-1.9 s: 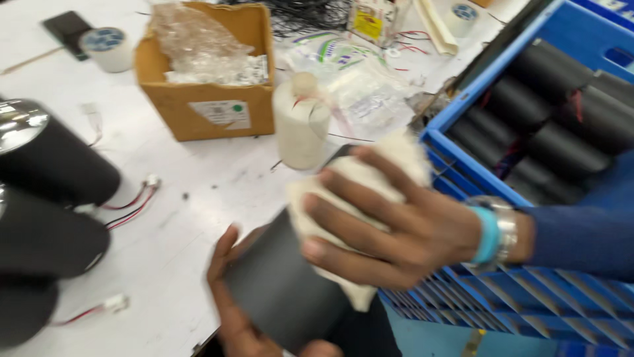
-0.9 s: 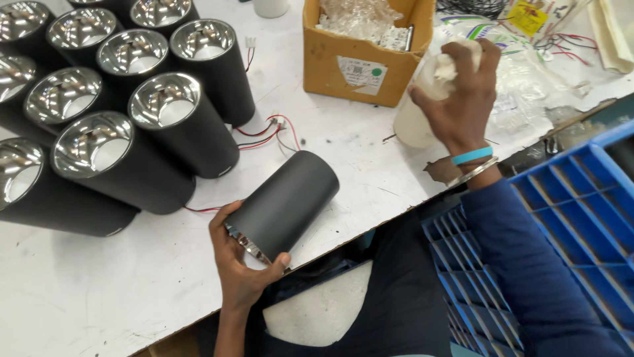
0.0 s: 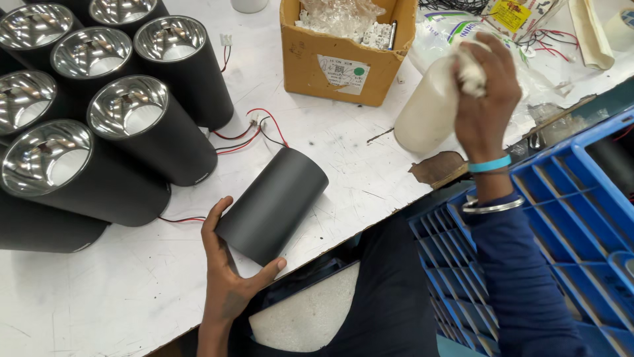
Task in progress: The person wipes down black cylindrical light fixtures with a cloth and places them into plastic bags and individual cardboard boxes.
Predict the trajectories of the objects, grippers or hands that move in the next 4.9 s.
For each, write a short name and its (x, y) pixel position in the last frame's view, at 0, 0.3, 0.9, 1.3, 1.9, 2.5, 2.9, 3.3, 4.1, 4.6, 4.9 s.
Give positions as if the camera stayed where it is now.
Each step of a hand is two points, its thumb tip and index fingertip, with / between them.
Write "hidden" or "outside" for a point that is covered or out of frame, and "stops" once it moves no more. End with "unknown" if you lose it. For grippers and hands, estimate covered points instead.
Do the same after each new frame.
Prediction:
black cylindrical light fixture: (273, 205) (275, 205) (280, 207) (276, 211) (279, 207) (277, 201) (275, 210) (278, 210) (281, 211) (274, 214) (266, 218)
off-white cloth: (473, 71) (459, 92) (283, 195) (292, 180) (252, 230) (268, 204) (288, 178) (277, 200) (276, 212) (272, 211) (287, 188)
white plastic bottle: (436, 105) (419, 119) stops
left hand: (286, 263)/(226, 200) (284, 262)/(226, 201) (282, 266)/(208, 203) (287, 264)/(202, 204) (271, 264)/(207, 207) (284, 253)/(196, 210) (287, 263)/(197, 222) (288, 263)/(202, 220) (286, 263)/(210, 216) (274, 270)/(191, 226) (263, 268)/(200, 232)
right hand: (454, 60)/(464, 41) (525, 63)/(495, 45) (267, 232)/(252, 194) (275, 203)/(264, 177) (233, 259)/(217, 229) (251, 228)/(247, 210) (273, 197)/(259, 178) (252, 210)/(244, 195) (242, 238)/(240, 213) (241, 235)/(233, 205) (264, 196)/(255, 174)

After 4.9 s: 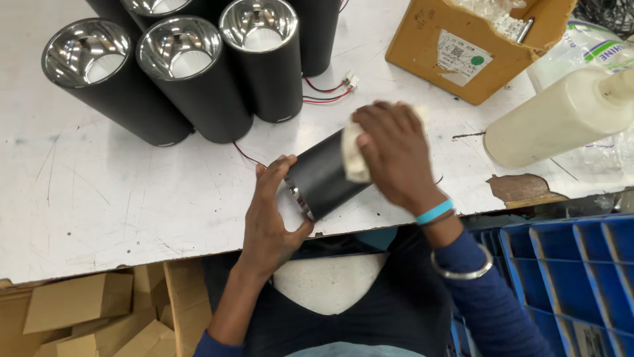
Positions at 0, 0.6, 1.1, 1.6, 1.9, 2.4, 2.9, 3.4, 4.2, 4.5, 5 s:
black cylindrical light fixture: (342, 169) (342, 165) (339, 170) (341, 169) (341, 166) (335, 169) (325, 176) (325, 183) (230, 160) (242, 164) (242, 164)
off-white cloth: (376, 145) (375, 141) (368, 148) (363, 146) (320, 179) (324, 175) (332, 168) (331, 172) (445, 111) stops
left hand: (319, 215)/(282, 159) (321, 220)/(273, 164) (319, 221)/(275, 172) (316, 224)/(274, 169) (323, 229)/(257, 159) (315, 229)/(252, 157) (309, 239)/(248, 167) (312, 237)/(253, 160) (261, 193)/(191, 114) (269, 218)/(208, 183) (344, 212)/(343, 206)
right hand: (351, 145)/(349, 121) (355, 133)/(349, 114) (349, 138)/(345, 123) (340, 142)/(340, 126) (292, 192)/(291, 160) (292, 192)/(296, 171) (317, 157)/(313, 142) (295, 184)/(298, 170) (307, 227)/(314, 203) (330, 219)/(322, 205) (384, 191)/(368, 171)

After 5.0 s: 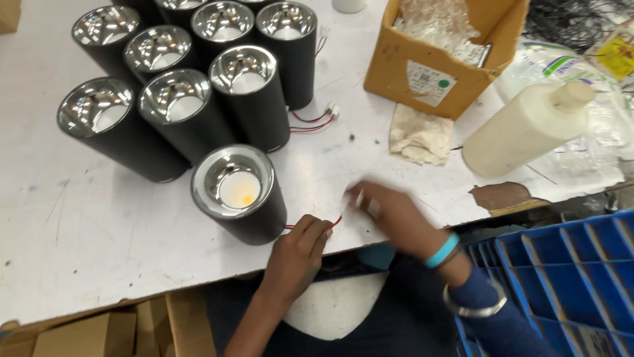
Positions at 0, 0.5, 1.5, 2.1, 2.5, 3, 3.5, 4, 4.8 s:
left hand: (330, 234)/(329, 228) (332, 210)/(332, 206) (317, 200)/(315, 197) (313, 198)/(316, 196) (316, 199)/(322, 202) (322, 206)/(320, 203) (318, 205)/(317, 191) (323, 205)/(321, 202) (321, 212)/(316, 204)
right hand: (367, 212)/(350, 194) (447, 57)/(454, 55) (340, 199)/(336, 185) (337, 198)/(332, 190) (338, 199)/(331, 191) (339, 201)/(333, 193) (340, 198)/(335, 188) (340, 201)/(333, 197) (339, 200)/(333, 191)

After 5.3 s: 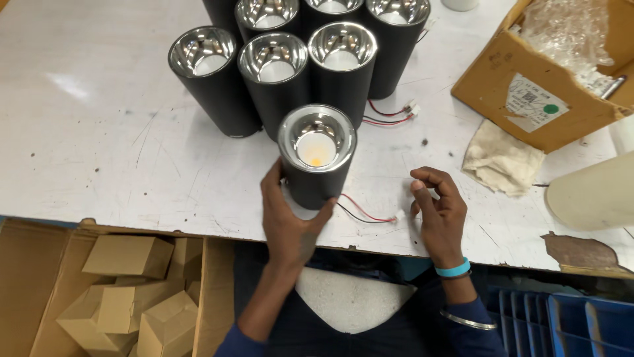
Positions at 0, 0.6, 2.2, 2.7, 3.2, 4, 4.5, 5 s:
black cylindrical light fixture: (317, 157) (424, 98) hidden hidden (433, 73) stops
off-white cloth: (502, 159) (502, 159) (502, 159) (502, 159) (502, 159) (507, 166) outside outside
white plastic bottle: (594, 192) (594, 192) (594, 192) (594, 192) (594, 192) (594, 192) outside outside
black cylindrical light fixture: hidden hidden outside outside outside (426, 187) (427, 197) (437, 193)
left hand: (338, 201)/(284, 157) (418, 147)/(384, 107) unknown
right hand: (415, 183)/(414, 173) (402, 187)/(415, 163) outside outside outside (505, 178)/(512, 153) outside outside

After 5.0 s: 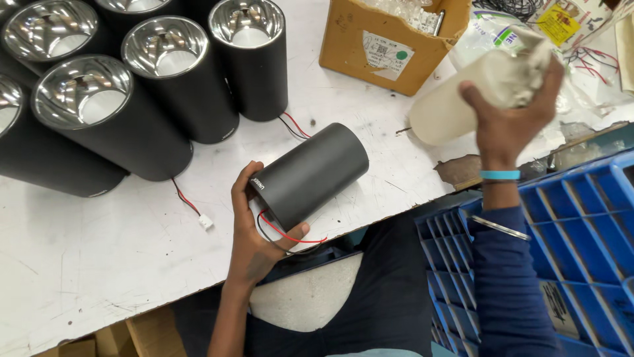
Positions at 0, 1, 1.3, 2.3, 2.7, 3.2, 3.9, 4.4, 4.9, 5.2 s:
off-white cloth: (525, 71) (297, 183) (330, 155) (334, 146) (296, 177) (277, 203) (283, 186) (311, 167) (303, 180) (284, 194)
black cylindrical light fixture: (310, 175) (321, 172) (309, 179) (304, 175) (306, 167) (305, 183) (301, 180) (288, 196) (299, 198) (296, 188)
left hand: (310, 226)/(257, 165) (311, 235)/(246, 171) (313, 232)/(234, 170) (257, 230)/(224, 168) (304, 229)/(229, 176) (298, 244)/(222, 175) (301, 237)/(217, 176) (298, 240)/(208, 186) (296, 250)/(234, 191) (292, 238)/(205, 185)
right hand: (471, 87)/(534, 54) (289, 233)/(283, 169) (307, 192)/(314, 132) (302, 188)/(306, 127) (274, 237)/(275, 155) (261, 273)/(255, 183) (264, 196)/(258, 156) (296, 157)/(290, 148) (293, 165)/(295, 158) (269, 181)/(271, 171)

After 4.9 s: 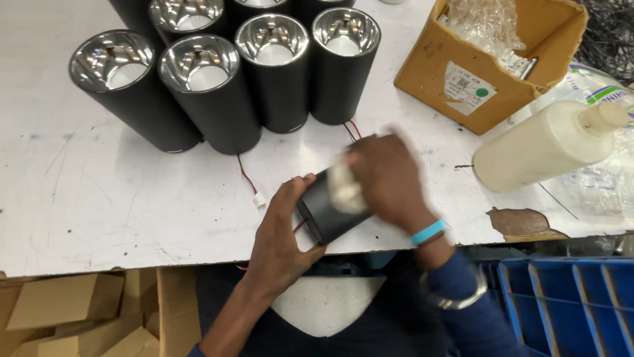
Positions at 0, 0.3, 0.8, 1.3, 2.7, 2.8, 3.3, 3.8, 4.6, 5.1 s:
off-white cloth: (357, 180) (337, 188) (326, 193) (396, 154) (354, 150) (355, 154) (348, 164) (325, 159) (443, 157) (443, 157)
black cylindrical light fixture: (349, 196) (349, 186) (347, 186) (353, 178) (345, 157) (349, 158) (339, 164) (324, 163) (297, 145) (297, 145)
left hand: (332, 245)/(294, 174) (334, 232)/(268, 163) (339, 237)/(265, 172) (358, 221)/(360, 144) (356, 200)/(313, 133) (353, 192)/(314, 137) (350, 184)/(307, 141) (343, 181)/(302, 140) (344, 213)/(344, 207) (337, 212)/(342, 204)
right hand: (351, 165)/(352, 159) (326, 174)/(329, 166) (319, 182)/(325, 168) (419, 137)/(387, 145) (319, 208)/(331, 167) (320, 205)/(338, 168) (338, 216)/(331, 162) (339, 210)/(333, 153) (490, 45)/(498, 45) (477, 61)/(474, 58)

